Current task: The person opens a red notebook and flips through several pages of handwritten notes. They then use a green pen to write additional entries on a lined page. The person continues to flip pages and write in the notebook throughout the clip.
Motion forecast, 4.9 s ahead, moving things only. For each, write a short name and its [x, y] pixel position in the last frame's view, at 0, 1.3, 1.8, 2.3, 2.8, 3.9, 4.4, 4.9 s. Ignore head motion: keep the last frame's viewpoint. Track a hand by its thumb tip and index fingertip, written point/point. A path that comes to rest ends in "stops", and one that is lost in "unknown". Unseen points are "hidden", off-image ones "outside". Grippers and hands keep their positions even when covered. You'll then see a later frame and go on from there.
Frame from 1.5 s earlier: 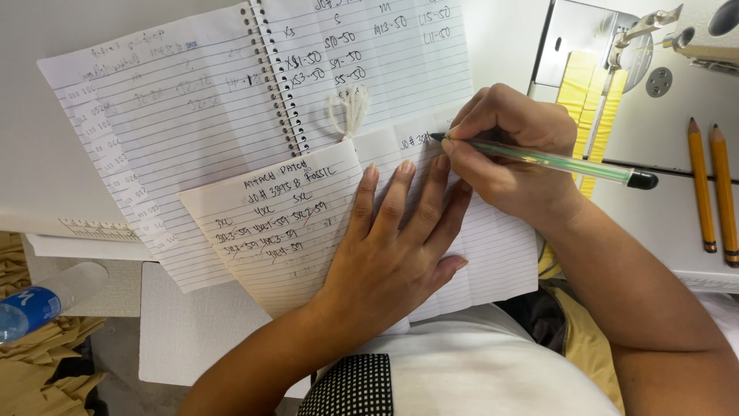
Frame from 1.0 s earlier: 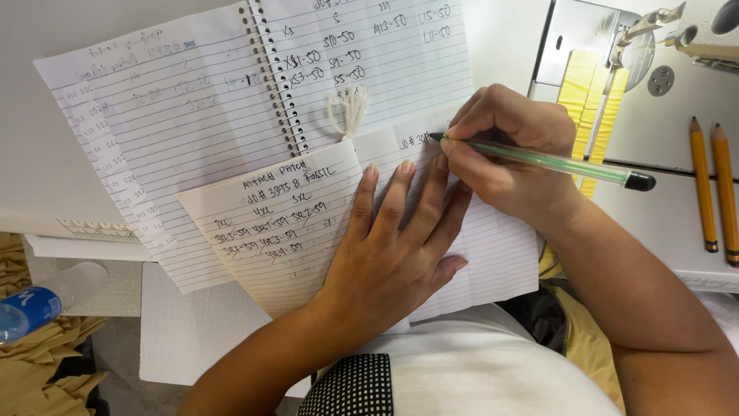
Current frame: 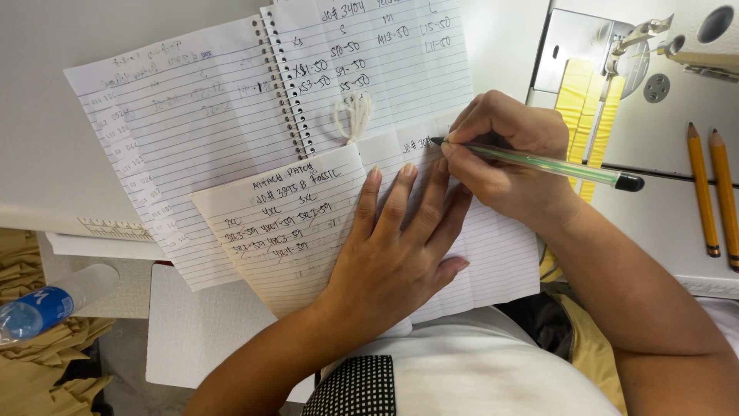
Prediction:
green pen: [537, 162] [537, 162] [538, 160] [539, 158] [542, 157] [547, 139] [544, 134] [537, 137]
left hand: [465, 257]/[469, 186] [465, 256]/[470, 187] [464, 257]/[468, 186] [466, 256]/[470, 184] [467, 255]/[470, 182] outside/[489, 386] unknown
right hand: [449, 142]/[462, 147] [449, 141]/[462, 146] [448, 139]/[463, 143] [450, 139]/[466, 141] [451, 139]/[467, 141] [462, 121]/[471, 116] [468, 126]/[473, 120] [460, 135]/[471, 129]

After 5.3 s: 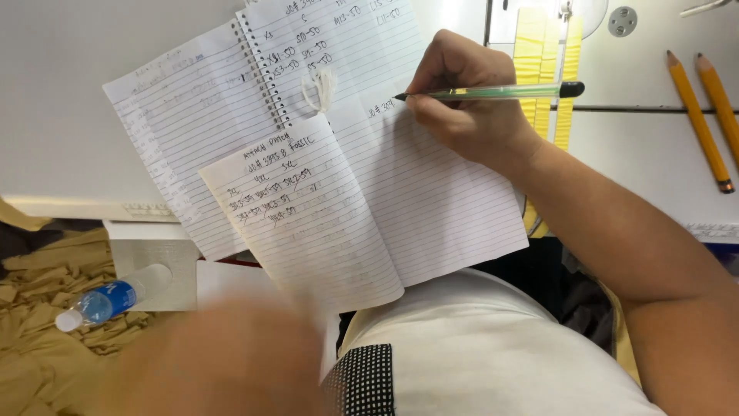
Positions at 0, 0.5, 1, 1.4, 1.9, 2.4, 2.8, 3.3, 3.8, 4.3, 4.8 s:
green pen: [490, 92] [490, 97] [490, 92] [484, 101] [485, 99] [481, 106] [486, 104] [488, 100] [485, 102] [481, 101] [490, 98]
left hand: [312, 313]/[345, 277] [393, 153]/[384, 129] [391, 155]/[383, 129] [394, 154]/[384, 130] [392, 153]/[385, 130] [393, 152]/[385, 126] stops

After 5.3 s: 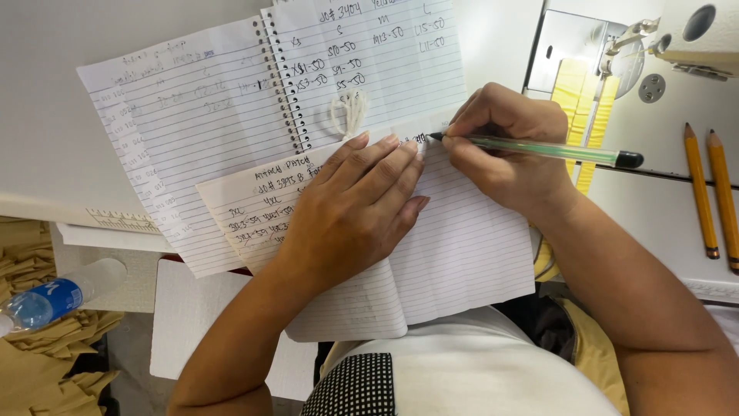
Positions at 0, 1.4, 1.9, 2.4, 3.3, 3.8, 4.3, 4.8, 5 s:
green pen: [536, 148] hidden hidden hidden [677, 236] outside stops
red-covered lined notebook: [374, 231] [383, 289] [384, 304] [373, 284] [420, 297] stops
single lined sheet with a short note: [450, 221] [450, 221] [450, 221] [450, 221] [450, 221] [468, 192] [458, 183] stops
left hand: [424, 191]/[422, 157] [383, 226]/[366, 185] [387, 227]/[369, 189] [419, 225]/[377, 141] [512, 247]/[514, 185] [371, 107]/[346, 80] [355, 99]/[333, 108] stops
right hand: [446, 136]/[457, 138] outside unknown

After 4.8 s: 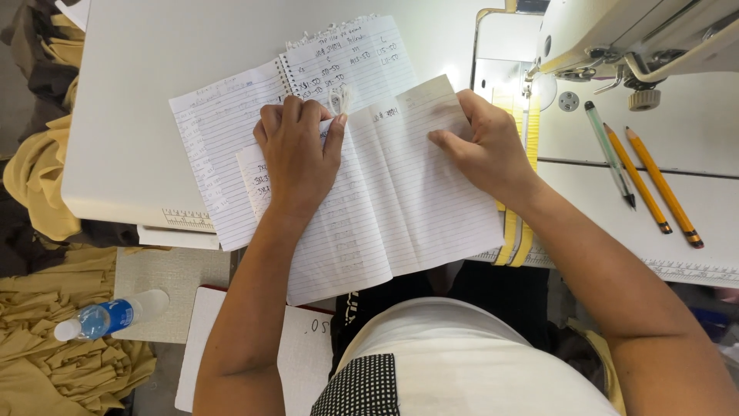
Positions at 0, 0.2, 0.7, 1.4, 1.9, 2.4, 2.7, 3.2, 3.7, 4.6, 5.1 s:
red-covered lined notebook: [367, 194] [367, 194] [367, 194] [367, 194] [367, 194] [352, 208] [329, 197] [243, 112] [354, 181] [362, 178] [230, 120]
single lined sheet with a short note: [426, 176] [426, 180] [426, 187] [479, 225] [563, 227] [634, 265] [584, 211] [361, 95] [335, 71] [335, 71] [372, 127]
left hand: [340, 118]/[327, 128] [339, 118]/[327, 128] [338, 119]/[326, 129] [314, 111]/[305, 119] [434, 195]/[416, 135] [442, 263]/[439, 203] [366, 250]/[366, 211] [260, 166]/[239, 110] [417, 264]/[420, 242] [429, 269]/[429, 232] [148, 240]/[146, 223]
right hand: [436, 131]/[444, 125] [444, 128]/[448, 134] [446, 132]/[451, 147] [544, 209]/[554, 232] [642, 223]/[646, 231] [696, 254]/[663, 211] [621, 209]/[618, 204] [388, 65]/[394, 83] [470, 156]/[475, 124] [457, 111]/[464, 90] [407, 55]/[413, 57]

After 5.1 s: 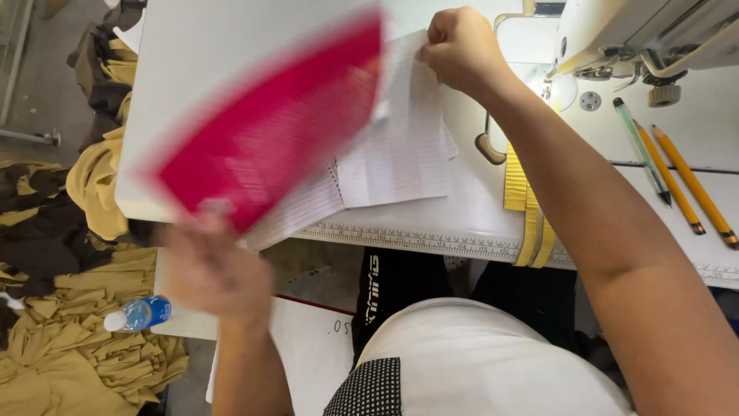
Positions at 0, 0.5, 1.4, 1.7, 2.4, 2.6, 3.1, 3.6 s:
red-covered lined notebook: [271, 121] [331, 121] [259, 125] [250, 126] [408, 176] [407, 175] [411, 167] [411, 167]
single lined sheet with a short note: [398, 127] [517, 224] [423, 146] [415, 145] hidden hidden hidden hidden
spiral notebook: [329, 179] [329, 179] [349, 151] [345, 151] [273, 173] stops
left hand: [204, 225]/[200, 212] [382, 188]/[366, 196] [295, 217]/[295, 216] [296, 222]/[299, 224] [447, 300]/[432, 291] [510, 261]/[484, 208] [508, 228]/[494, 175] [437, 215]/[427, 180]
right hand: [432, 58]/[437, 60] [572, 161]/[580, 148] [448, 54]/[443, 64] [441, 50]/[458, 58] [536, 124]/[524, 104] [539, 159]/[538, 127] [550, 179]/[550, 153] [440, 184]/[431, 150]

